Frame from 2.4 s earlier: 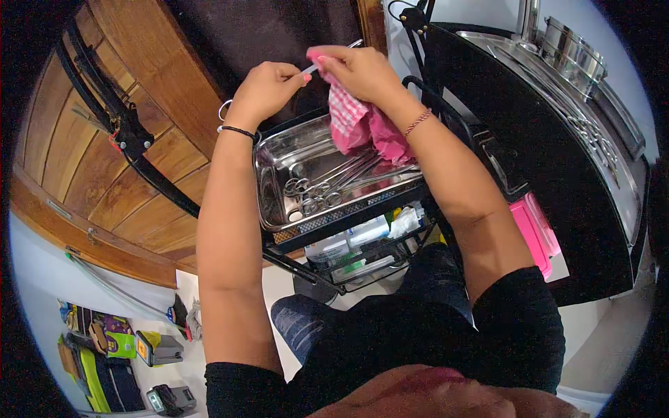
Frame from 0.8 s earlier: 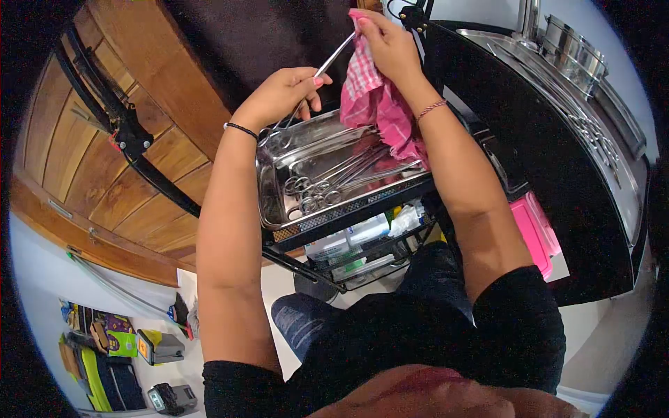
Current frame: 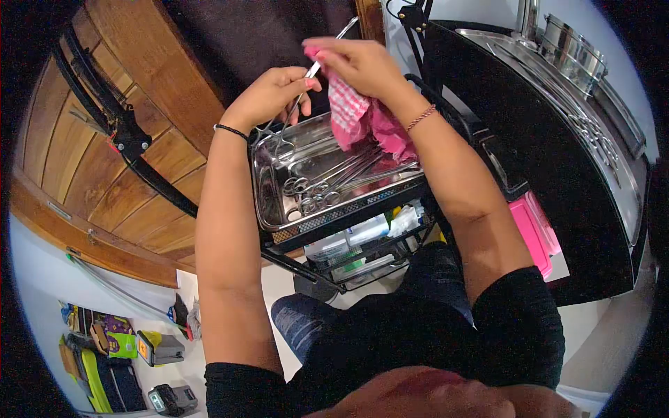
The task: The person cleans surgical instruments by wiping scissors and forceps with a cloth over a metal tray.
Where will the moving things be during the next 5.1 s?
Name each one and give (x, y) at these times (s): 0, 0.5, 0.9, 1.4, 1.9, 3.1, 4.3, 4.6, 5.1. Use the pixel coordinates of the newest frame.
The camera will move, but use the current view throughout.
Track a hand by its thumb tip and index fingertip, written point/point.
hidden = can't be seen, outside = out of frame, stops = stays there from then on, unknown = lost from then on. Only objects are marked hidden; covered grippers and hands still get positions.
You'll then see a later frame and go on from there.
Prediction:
pink checkered cloth: (361, 115) (371, 97) (366, 117) (366, 129) (363, 139) (366, 113) (371, 116) (370, 114) (370, 109)
long steel ring-handled forceps: (310, 74) (311, 77) (300, 65) (442, 7) (564, 71) hidden hidden hidden hidden
steel surgical scissors: hidden hidden hidden hidden hidden hidden (344, 171) (340, 169) (273, 105)
left hand: (309, 83)/(316, 92) (309, 83)/(314, 94) (304, 69)/(306, 80) outside (559, 44)/(552, 50) (345, 53)/(334, 71) (337, 186)/(327, 182) (331, 180)/(324, 174) (263, 133)/(268, 129)
right hand: (327, 55)/(319, 48) (360, 28)/(355, 20) (348, 55)/(345, 56) (350, 58)/(344, 60) (347, 63)/(336, 64) (350, 48)/(347, 53) (350, 45)/(352, 55) (351, 44)/(353, 54) (356, 41)/(354, 51)

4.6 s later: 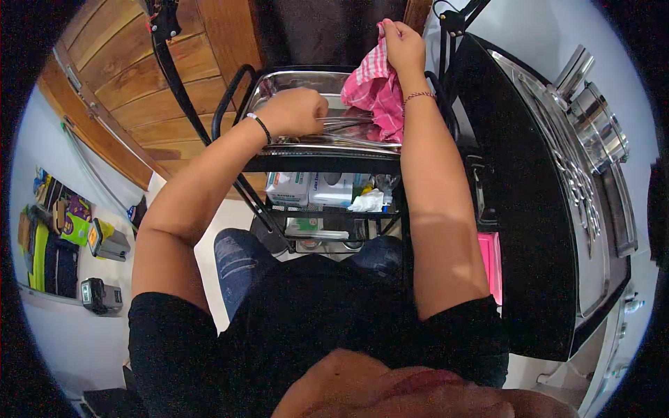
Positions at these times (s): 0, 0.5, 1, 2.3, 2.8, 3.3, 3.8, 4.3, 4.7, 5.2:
pink checkered cloth: (376, 88) (379, 84) (357, 95) (362, 82) (368, 79) (360, 85) (367, 84) (360, 81) stops
steel surgical scissors: (326, 120) (293, 44) (326, 20) (336, 48) (333, 44) (331, 46) (331, 46) (332, 41) stops
left hand: (314, 126)/(311, 120) (275, 63)/(281, 62) (321, 36)/(321, 35) (343, 45)/(339, 65) (339, 42)/(333, 62) (337, 44)/(330, 63) (334, 47)/(326, 66) (336, 42)/(331, 61) (334, 37)/(331, 58) (334, 39)/(327, 65)
right hand: (386, 22)/(385, 33) (392, 22)/(388, 32) (329, 57)/(332, 62) (351, 28)/(349, 22) (358, 24)/(357, 17) (345, 30)/(341, 23) (361, 24)/(360, 12) (367, 18)/(362, 16) (362, 21)/(356, 21) (352, 25)/(346, 29)

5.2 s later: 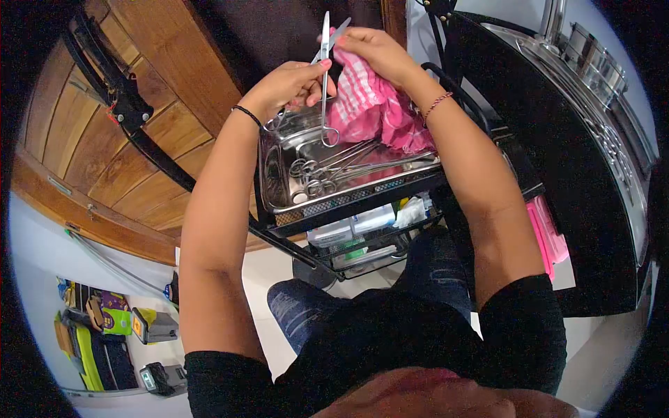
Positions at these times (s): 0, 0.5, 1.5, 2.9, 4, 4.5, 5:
pink checkered cloth: (370, 104) (372, 118) (374, 104) (372, 114) (367, 107) (370, 105) (378, 106)
steel surgical scissors: (324, 65) (327, 73) (324, 71) (319, 68) (310, 48) (328, 51) (330, 59)
left hand: (329, 62)/(331, 93) (332, 70)/(328, 105) (330, 70)/(326, 103) (325, 63)/(323, 96) (316, 61)/(310, 56) (328, 68)/(311, 42) (324, 64)/(316, 64)
right hand: (341, 39)/(334, 46) (333, 60)/(338, 71) (339, 48)/(332, 46) (334, 61)/(328, 57) (330, 40)/(333, 32) (336, 37)/(339, 37) (335, 45)/(337, 48)

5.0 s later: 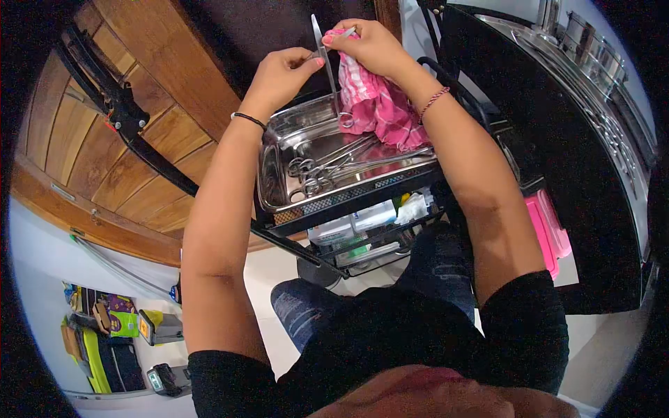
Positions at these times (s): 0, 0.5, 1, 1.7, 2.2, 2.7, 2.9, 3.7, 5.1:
pink checkered cloth: (373, 102) (369, 95) (363, 98) (366, 106) (370, 98) (370, 113) (369, 108) (366, 110) (371, 120)
steel surgical scissors: (323, 57) (315, 58) (310, 56) (321, 74) (321, 69) (299, 49) (305, 50) (311, 53) (313, 55)
left hand: (316, 62)/(309, 63) (315, 61)/(314, 71) (309, 56)/(310, 69) (318, 70)/(314, 84) (319, 69)/(316, 83) (294, 48)/(299, 57) (297, 48)/(303, 52) (301, 47)/(308, 53) (305, 45)/(316, 50)
right hand: (327, 43)/(330, 46) (340, 29)/(340, 33) (321, 43)/(323, 36) (324, 44)/(325, 36) (334, 33)/(334, 29) (317, 72)/(322, 71) (316, 71)/(324, 72) (314, 80)/(328, 87) (320, 100)/(323, 104)

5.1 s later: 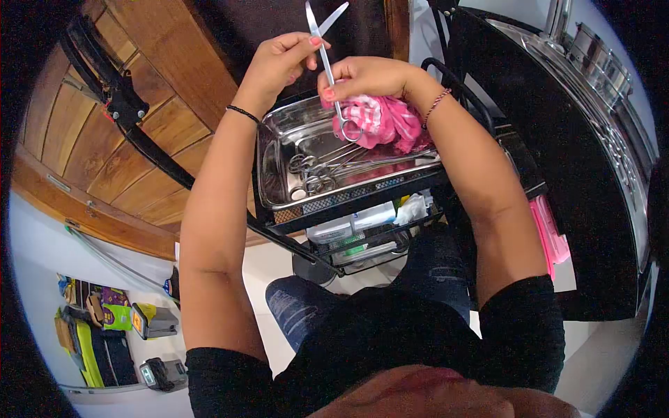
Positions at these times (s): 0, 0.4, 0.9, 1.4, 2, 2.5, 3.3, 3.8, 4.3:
pink checkered cloth: (377, 119) (377, 117) (375, 122) (366, 103) (368, 110) (375, 114) (368, 109) (379, 113) (376, 106)
steel surgical scissors: (322, 50) (319, 50) (305, 57) (302, 50) (306, 49) (310, 45) (289, 49) (264, 46) (257, 45)
left hand: (315, 39)/(325, 45) (313, 37)/(324, 42) (309, 41)/(316, 54) (311, 44)/(312, 56) (311, 42)/(315, 44) (314, 39)/(317, 44) (291, 29)/(293, 40) (261, 27)/(268, 36) (244, 28)/(254, 36)
right hand: (327, 96)/(329, 101) (323, 90)/(330, 96) (319, 93)/(331, 99) (324, 52)/(326, 55) (321, 69)/(323, 67) (325, 80)/(328, 84) (319, 65)/(321, 64) (334, 70)/(336, 67) (333, 58)/(333, 53)

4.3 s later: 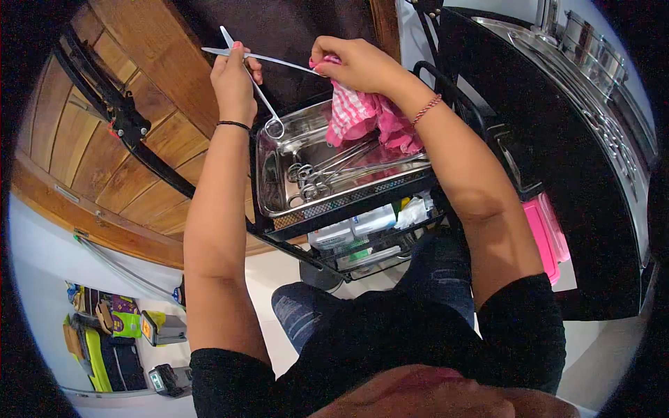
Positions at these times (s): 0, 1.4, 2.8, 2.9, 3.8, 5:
steel surgical scissors: (249, 61) (249, 56) (269, 52) (269, 62) (268, 99) (258, 44)
left hand: (236, 45)/(245, 51) (234, 41)/(248, 45) (425, 368)/(438, 362) (425, 385)/(435, 380) outside (384, 318)/(387, 313)
right hand: (321, 68)/(322, 63) (331, 45)/(320, 47) (323, 48)/(308, 44) (324, 48)/(311, 45) (328, 51)/(317, 50) (326, 48)/(309, 44)

